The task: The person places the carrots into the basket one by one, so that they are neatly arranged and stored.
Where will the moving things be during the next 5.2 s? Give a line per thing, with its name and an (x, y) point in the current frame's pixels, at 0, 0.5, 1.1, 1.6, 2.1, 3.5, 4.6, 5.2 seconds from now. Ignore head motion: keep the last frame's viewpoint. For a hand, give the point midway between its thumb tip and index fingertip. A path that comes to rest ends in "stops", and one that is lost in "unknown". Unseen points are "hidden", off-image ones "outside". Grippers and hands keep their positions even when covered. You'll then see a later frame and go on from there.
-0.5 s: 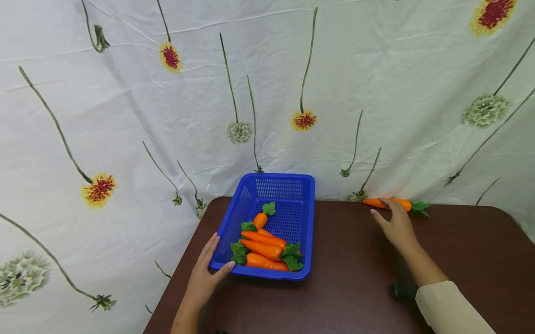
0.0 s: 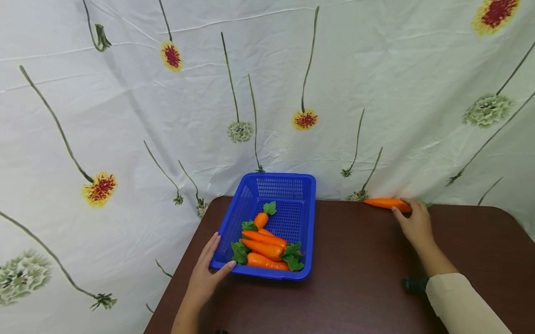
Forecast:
long orange toy carrot with green leaves: (395, 205) (397, 204) (398, 205) (396, 205) (390, 204) (354, 216) (313, 236) (287, 241)
right hand: (386, 202) (393, 201) (391, 206) (388, 206) (380, 206) (351, 219) (311, 239) (288, 244)

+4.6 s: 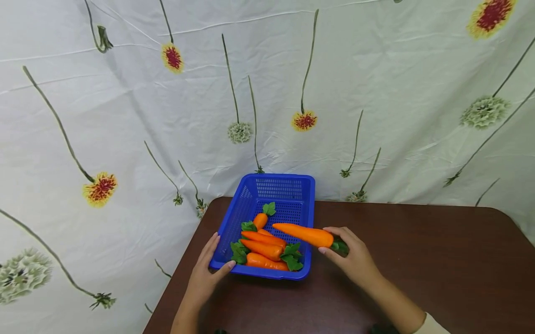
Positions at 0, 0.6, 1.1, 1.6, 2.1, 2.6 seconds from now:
long orange toy carrot with green leaves: (312, 236) (287, 241) (275, 239) (267, 245) (264, 258) (263, 258)
right hand: (310, 239) (287, 244) (273, 244) (265, 249) (265, 250) (271, 247)

